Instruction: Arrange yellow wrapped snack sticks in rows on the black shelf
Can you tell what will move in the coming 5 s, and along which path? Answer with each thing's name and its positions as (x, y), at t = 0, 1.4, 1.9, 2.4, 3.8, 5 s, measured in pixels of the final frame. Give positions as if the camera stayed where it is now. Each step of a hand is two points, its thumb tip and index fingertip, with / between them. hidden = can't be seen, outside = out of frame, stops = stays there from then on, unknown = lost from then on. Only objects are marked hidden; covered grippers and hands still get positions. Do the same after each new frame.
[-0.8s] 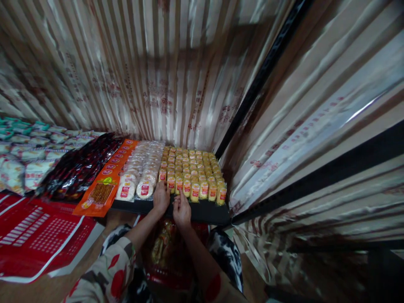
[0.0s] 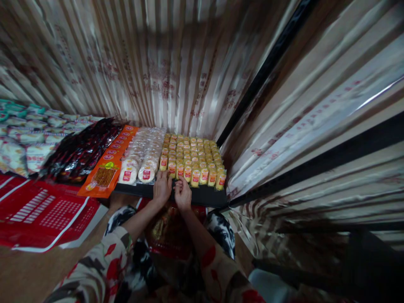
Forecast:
yellow wrapped snack stick: hidden hidden hidden hidden (170, 207) (162, 167)
left hand: (169, 179)/(169, 174) (152, 218)/(150, 215) (150, 217)/(148, 213) (159, 212)/(152, 206) (162, 220)/(158, 213) (164, 173)/(158, 168)

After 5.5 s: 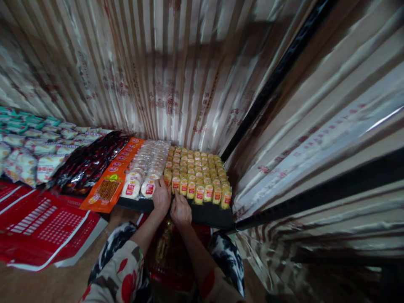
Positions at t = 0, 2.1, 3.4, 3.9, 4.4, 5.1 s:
left hand: (170, 185)/(163, 177) (158, 243)/(158, 240) (158, 236)/(164, 233) (163, 238)/(165, 233) (164, 246)/(163, 234) (155, 237)/(165, 221)

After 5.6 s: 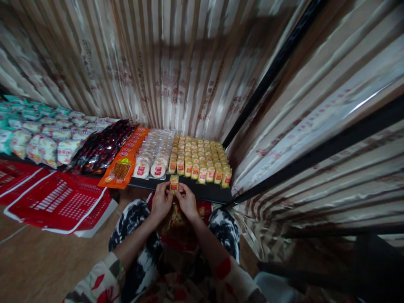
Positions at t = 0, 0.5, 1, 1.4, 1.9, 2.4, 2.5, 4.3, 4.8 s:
yellow wrapped snack stick: (174, 183) (172, 172) stops
left hand: (169, 191)/(170, 183) (169, 187)/(174, 178) (170, 185)/(174, 178) (171, 182)/(173, 176) stops
right hand: (176, 191)/(176, 185) (174, 178)/(175, 174) (176, 180)/(177, 170) (176, 181)/(175, 171) (175, 181)/(173, 171) (176, 180)/(174, 171) (177, 181)/(174, 171) (164, 213)/(161, 212) (171, 207)/(168, 206)

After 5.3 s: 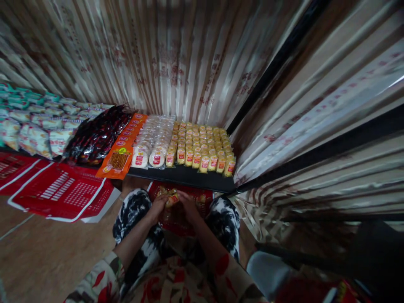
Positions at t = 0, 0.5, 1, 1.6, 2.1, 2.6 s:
yellow wrapped snack stick: (172, 199) (176, 193) (181, 173) (181, 162) (181, 161) (179, 159)
right hand: (179, 196)/(177, 192) (180, 200)/(179, 194) (182, 181)/(184, 176) (183, 171)/(184, 166) (185, 171)/(185, 161) (183, 171)/(183, 159)

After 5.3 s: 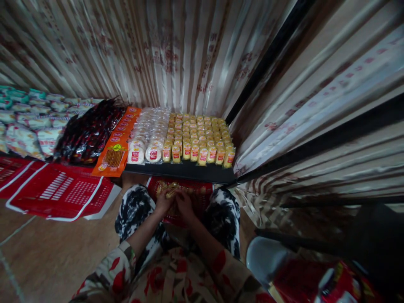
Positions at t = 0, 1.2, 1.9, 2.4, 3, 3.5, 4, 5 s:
yellow wrapped snack stick: (171, 193) (178, 188) (185, 171) (188, 158) stops
right hand: (177, 196)/(175, 193) (183, 192)/(182, 188) (189, 182)/(191, 172) (189, 172)/(190, 163) (189, 171)/(189, 161) (189, 170)/(187, 160) (191, 175)/(186, 166) unknown

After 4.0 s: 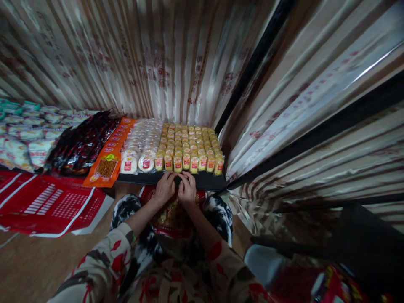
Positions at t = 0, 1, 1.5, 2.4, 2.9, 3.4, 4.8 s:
yellow wrapped snack stick: hidden hidden hidden (166, 199) (175, 194) (188, 175) (187, 166)
left hand: (171, 182)/(178, 176) (169, 217)/(170, 215) (167, 213)/(171, 211) (165, 201)/(167, 199) (171, 194)/(173, 194) (183, 178)/(183, 172) (184, 181)/(189, 175)

